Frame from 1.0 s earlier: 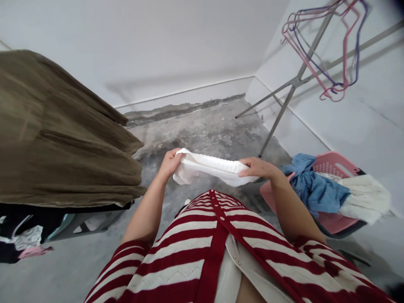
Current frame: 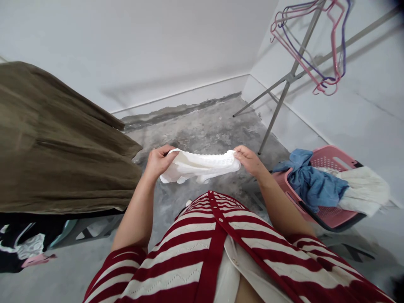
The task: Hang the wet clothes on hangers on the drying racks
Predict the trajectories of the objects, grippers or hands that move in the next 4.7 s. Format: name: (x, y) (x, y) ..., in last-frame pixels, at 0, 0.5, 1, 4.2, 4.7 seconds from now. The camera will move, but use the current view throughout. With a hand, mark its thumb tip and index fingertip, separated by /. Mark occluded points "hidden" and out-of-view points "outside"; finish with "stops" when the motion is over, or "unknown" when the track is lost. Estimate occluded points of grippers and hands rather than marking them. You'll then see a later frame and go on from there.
white crinkled top: (201, 167) (175, 182) (174, 184) (184, 176) (172, 161)
pink hanger with green tip: (307, 46) (307, 46) (307, 46) (247, 135) (224, 163)
left hand: (176, 153)/(177, 153) (172, 166)/(176, 169) (152, 171)/(158, 172) (168, 162)/(170, 158) (160, 137)/(161, 132)
right hand: (232, 155)/(233, 156) (198, 186)/(198, 180) (196, 166)/(191, 166) (249, 120)/(248, 119) (228, 151)/(222, 148)

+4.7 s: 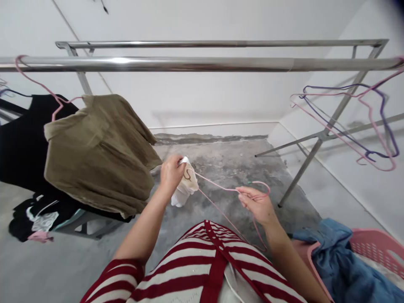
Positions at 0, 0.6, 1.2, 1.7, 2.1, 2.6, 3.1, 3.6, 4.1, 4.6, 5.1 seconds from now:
white crinkled top: (184, 187) (207, 196) (191, 197) (193, 196) (190, 193) (198, 192) (202, 197) (208, 193) (209, 194) (208, 195) (204, 194)
pink hanger with green tip: (232, 206) (221, 194) (223, 182) (216, 184) (194, 174) (199, 178) (199, 184) (197, 182) (185, 180) stops
left hand: (182, 163)/(184, 159) (210, 185)/(213, 180) (208, 173)/(205, 173) (197, 177)/(197, 175) (177, 175)/(178, 174) (178, 180)/(179, 177) (184, 188)/(185, 186) (186, 189)/(188, 187) (176, 184)/(179, 182) (176, 182)/(181, 180) (172, 182)/(177, 180)
right hand: (239, 196)/(234, 190) (231, 186)/(228, 182) (245, 185)/(245, 188) (207, 189)/(208, 187) unknown

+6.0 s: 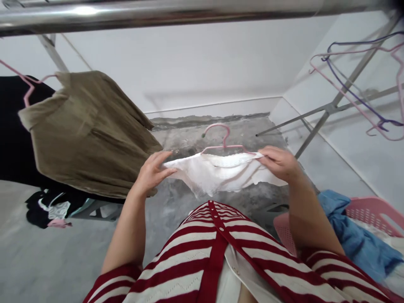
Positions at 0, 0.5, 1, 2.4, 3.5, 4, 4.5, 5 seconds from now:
white crinkled top: (218, 174) (215, 164) (224, 170) (204, 170) (207, 170) (183, 135) (151, 135) (151, 135)
pink hanger with green tip: (221, 153) (243, 140) (224, 147) (196, 151) (170, 126) (101, 73) (100, 80) (100, 80)
left hand: (177, 169)/(174, 156) (150, 158)/(151, 156) (176, 162)/(181, 156) (189, 148)/(190, 150) (139, 171)/(142, 167) (139, 200)/(144, 198) (150, 203)/(154, 206) (186, 202)/(185, 206)
right hand: (257, 157)/(254, 158) (265, 156)/(262, 155) (257, 156)/(253, 156) (255, 158)/(255, 149) (189, 163)/(193, 158) (97, 118)/(119, 119) (123, 141)/(133, 132) (205, 201)/(205, 199)

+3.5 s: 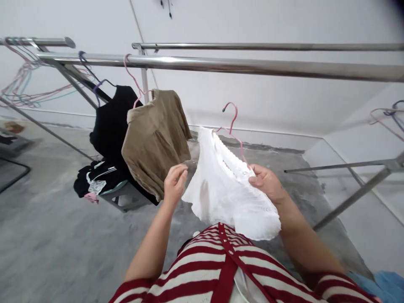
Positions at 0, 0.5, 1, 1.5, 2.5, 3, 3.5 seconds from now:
white crinkled top: (227, 192) (196, 151) (234, 146) stops
pink hanger with green tip: (229, 143) (199, 96) (193, 96) stops
left hand: (186, 173)/(189, 170) (172, 199)/(175, 199) (178, 206)/(179, 210) (211, 217)/(208, 221) unknown
right hand: (245, 179)/(242, 176) (189, 126)/(196, 129) (192, 145)/(194, 140) (229, 224)/(227, 221) outside outside unknown

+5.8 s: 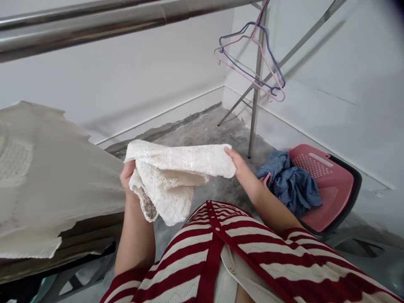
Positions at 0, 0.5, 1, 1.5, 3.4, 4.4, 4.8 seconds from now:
cream lace top: (174, 173) (195, 164) (189, 167) (180, 162) (202, 170) (188, 197) (191, 194)
light pink hanger: (249, 67) (249, 67) (249, 67) (249, 67) (249, 67) (245, 56) (245, 67)
right hand: (224, 147)/(216, 149) (245, 126)/(240, 130) (232, 136)/(231, 134) (205, 185)/(204, 153) (243, 153)/(243, 158) (251, 91)/(254, 83) (245, 94)/(245, 97)

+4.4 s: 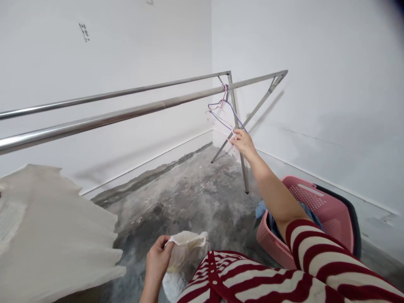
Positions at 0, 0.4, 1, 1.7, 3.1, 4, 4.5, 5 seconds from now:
cream lace top: (184, 252) (187, 248) (169, 239) (183, 218) (184, 251) (182, 246) (183, 226) (194, 230)
light pink hanger: (222, 118) (223, 125) (218, 216) (207, 219) (215, 234) (187, 231) (173, 215) (179, 219)
left hand: (172, 239)/(172, 243) (165, 238)/(166, 230) (161, 196)/(155, 193) (192, 209)/(193, 205) (188, 236)/(190, 229) (159, 239)/(162, 237) (148, 225)/(148, 224) (166, 223)/(167, 219)
right hand: (230, 141)/(232, 135) (226, 144)/(226, 146) (232, 202)/(229, 200) (214, 213)/(214, 218) (186, 208)/(190, 198) (193, 200)/(194, 203) (215, 192)/(214, 187) (225, 193)/(224, 191)

